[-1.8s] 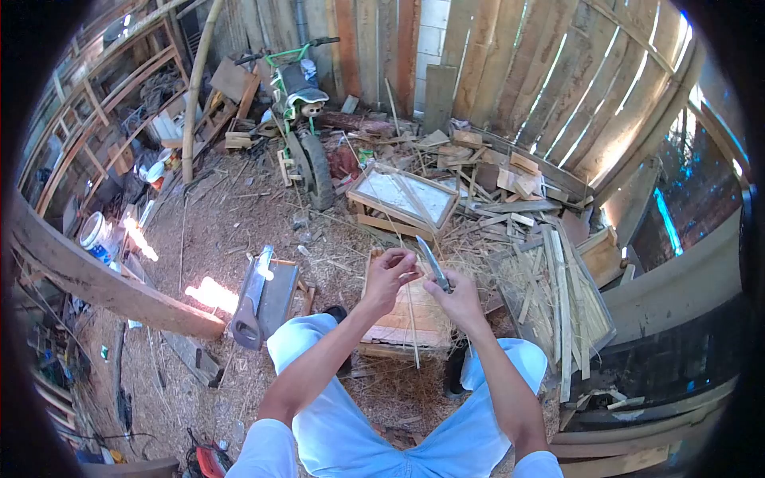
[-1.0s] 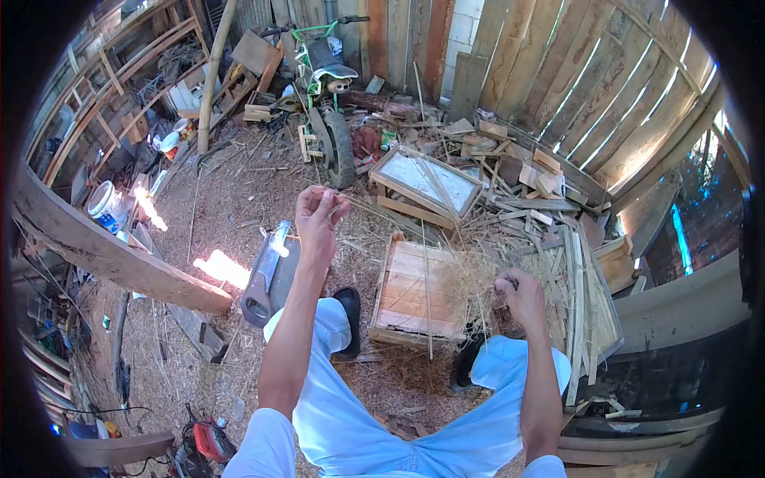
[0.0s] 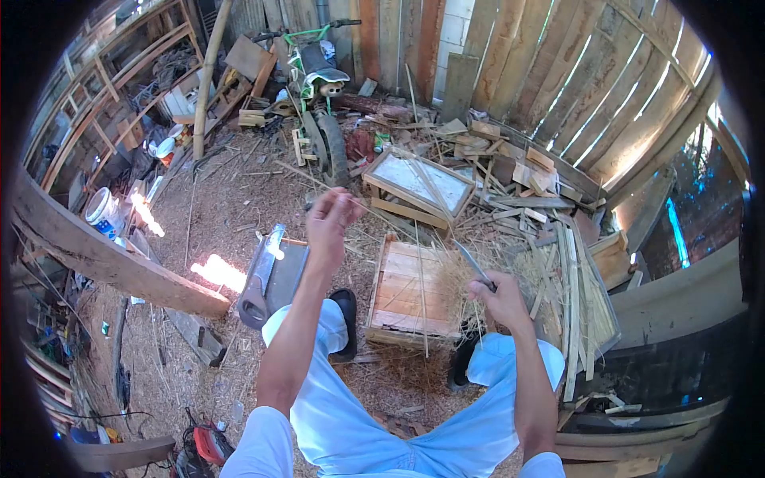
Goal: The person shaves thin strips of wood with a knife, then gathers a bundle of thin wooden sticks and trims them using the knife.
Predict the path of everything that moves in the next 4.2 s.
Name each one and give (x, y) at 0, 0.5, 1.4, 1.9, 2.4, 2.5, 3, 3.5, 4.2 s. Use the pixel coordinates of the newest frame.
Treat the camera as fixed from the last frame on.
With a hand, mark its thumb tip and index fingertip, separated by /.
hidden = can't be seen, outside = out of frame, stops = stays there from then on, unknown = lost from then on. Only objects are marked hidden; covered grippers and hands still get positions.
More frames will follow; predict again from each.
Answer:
knife with dark handle: (477, 269) (464, 255) (535, 246) (460, 262) (461, 264) (457, 267) (461, 263) (460, 269) (497, 260)
thin wooden strip: (347, 200) (402, 176) (482, 246) (471, 259) (474, 260) (468, 262) (466, 266) (450, 270) (450, 274)
left hand: (339, 193)/(338, 186) (417, 236)/(417, 226) (410, 257)/(416, 253) (443, 266)/(447, 261) (438, 269)/(440, 266) (438, 273)/(440, 269) (441, 277)/(444, 275) (437, 277)/(440, 275) (435, 281)/(438, 279)
right hand: (475, 283)/(474, 284) (463, 267)/(459, 263) (543, 243)/(530, 231) (468, 261)/(455, 254) (473, 263)/(457, 256) (463, 266)/(447, 260) (470, 265)/(450, 264) (462, 270)/(443, 263) (504, 259)/(485, 258)

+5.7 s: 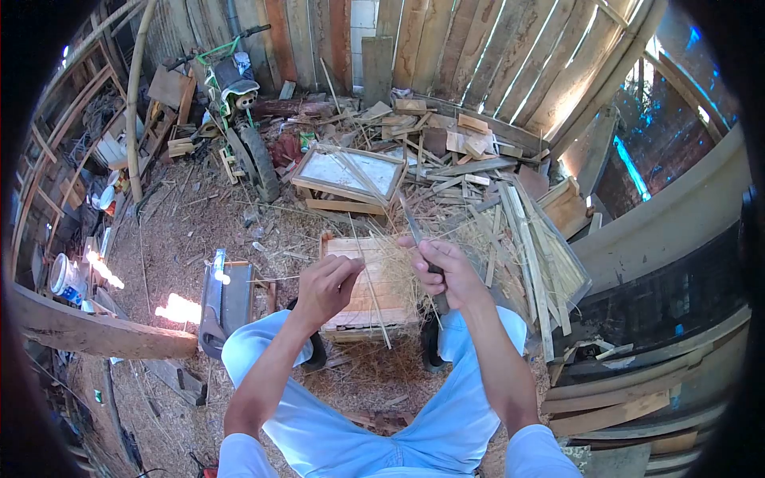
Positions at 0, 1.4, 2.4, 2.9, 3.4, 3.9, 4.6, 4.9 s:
knife with dark handle: (421, 245) (463, 222) (417, 248) (449, 247) (406, 250) (461, 251) (442, 236) (508, 227)
thin wooden strip: (377, 259) (366, 258) (354, 262) (351, 268) (358, 263) (343, 257) (362, 267) (339, 257)
left hand: (358, 268)/(360, 265) (355, 266)/(355, 263) (357, 263)/(360, 257) (352, 274)/(362, 262) (359, 268)/(366, 256) (341, 263)/(347, 253) (363, 276)/(375, 263) (333, 266)/(339, 256)
right hand: (428, 241)/(406, 241) (470, 220)/(452, 216) (423, 244)/(407, 234) (448, 231)/(433, 230) (411, 245)/(392, 238) (469, 228)/(452, 220) (445, 231)/(430, 229) (512, 211)/(500, 205)

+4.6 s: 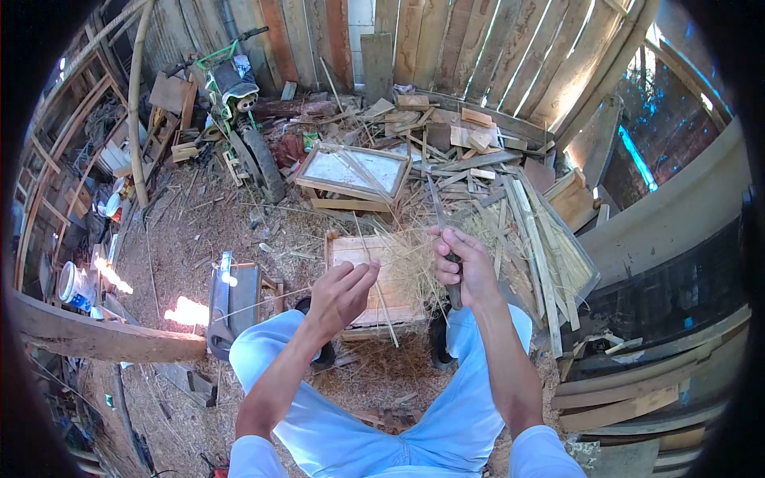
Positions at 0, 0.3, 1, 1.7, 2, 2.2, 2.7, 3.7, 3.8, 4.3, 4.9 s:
knife with dark handle: (445, 233) (512, 222) (438, 230) (465, 228) (460, 232) (429, 238) (464, 239) (436, 238) (427, 239) (497, 225) (460, 227)
thin wooden strip: (365, 266) (342, 258) (368, 257) (369, 261) (368, 262) (380, 265) (372, 264) (376, 266) (380, 268) (368, 268) (374, 270)
left hand: (366, 276)/(377, 262) (335, 266)/(341, 256) (362, 267)/(368, 256) (365, 268)/(366, 264) (362, 267)/(362, 264) (377, 271)/(376, 266) (365, 270)/(364, 266) (370, 270)/(367, 269) (375, 270)/(373, 270) (359, 271)/(356, 271) (366, 274)/(363, 275)
right hand: (447, 228)/(432, 226) (516, 206)/(504, 200) (441, 231)/(424, 230) (469, 218)/(451, 218) (463, 226)/(444, 214) (434, 235)/(414, 227) (475, 223)/(454, 217) (441, 237)/(421, 225) (434, 239)/(412, 229) (502, 209)/(485, 199) (459, 223)/(441, 223)

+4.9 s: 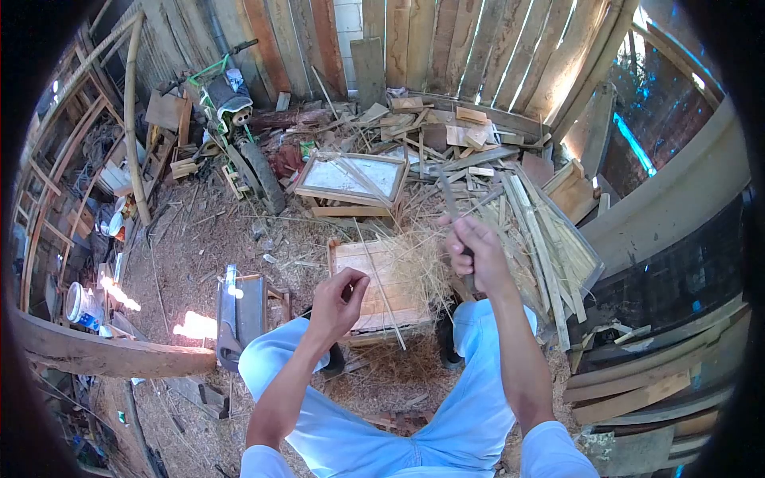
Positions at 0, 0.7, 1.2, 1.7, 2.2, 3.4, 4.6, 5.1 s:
knife with dark handle: (457, 227) (450, 229) (428, 240) (410, 252) (461, 229) (493, 220) (459, 232) (462, 228)
left hand: (367, 279)/(365, 280) (371, 280)/(370, 280) (370, 279)/(368, 281) (376, 283)/(375, 283) (369, 285)/(366, 285) (359, 285)/(359, 283) (354, 280)/(357, 275) (350, 279)/(352, 274)
right hand: (455, 223)/(437, 225) (451, 225)/(432, 226) (430, 241)/(412, 239) (423, 252)/(401, 250) (468, 224)/(448, 230) (499, 208)/(479, 211) (463, 225)/(440, 227) (464, 225)/(441, 223)

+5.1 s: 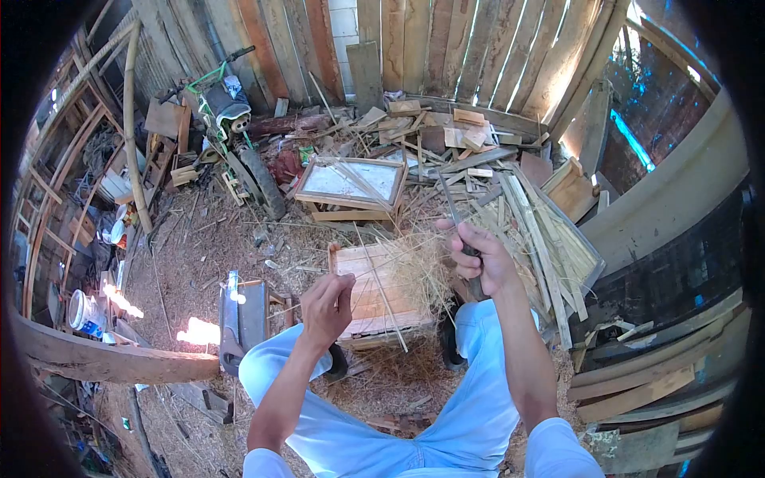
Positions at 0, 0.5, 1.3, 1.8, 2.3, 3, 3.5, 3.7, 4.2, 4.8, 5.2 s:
knife with dark handle: (459, 229) (430, 245) (490, 232) (433, 235) (436, 241) (419, 244) (484, 218) (452, 231) (451, 232) (480, 222) (407, 256)
thin wooden strip: (366, 275) (377, 276) (354, 262) (371, 268) (373, 272) (377, 274) (365, 276) (371, 276) (370, 277) (357, 265) (374, 274)
left hand: (349, 282)/(351, 278) (359, 285)/(362, 282) (332, 272)/(333, 270) (358, 277)/(357, 275) (362, 283)/(365, 276) (363, 281)/(363, 279) (350, 280)/(348, 280) (355, 280)/(353, 279) (357, 282)/(355, 282) (340, 274)/(337, 275) (358, 279)/(356, 280)
right hand: (461, 227)/(438, 225) (437, 239)/(416, 240) (492, 216)/(472, 206) (438, 228)/(418, 227) (444, 233)/(423, 237) (426, 242)/(408, 248) (487, 208)/(469, 212) (458, 224)/(439, 226) (455, 223)/(439, 232) (488, 212)/(469, 210) (412, 252)/(396, 252)

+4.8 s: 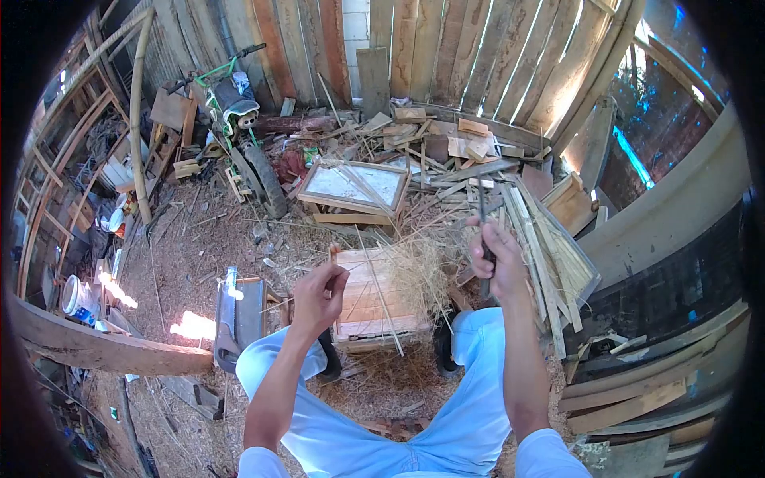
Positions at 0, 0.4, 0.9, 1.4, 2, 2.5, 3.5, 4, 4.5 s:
knife with dark handle: (484, 231) (411, 260) (462, 237) (426, 247) (421, 253) (465, 234) (420, 252) (414, 252) (428, 258)
thin wooden strip: (362, 266) (379, 276) (373, 280) (378, 279) (379, 279) (379, 278) (373, 264) (374, 270) (377, 273)
left hand: (344, 275)/(341, 275) (362, 280)/(359, 281) (359, 285)/(356, 286) (363, 284)/(359, 285) (364, 286)/(362, 285) (364, 282)/(360, 283) (357, 270)/(356, 270) (360, 275)/(359, 273) (359, 278)/(361, 276)
right hand: (493, 221)/(474, 218) (417, 256)/(401, 255) (469, 229)/(450, 231) (435, 247)/(414, 252) (430, 251)/(410, 257) (471, 229)/(451, 231) (422, 249)/(406, 248) (419, 253)/(402, 242) (433, 254)/(412, 243)

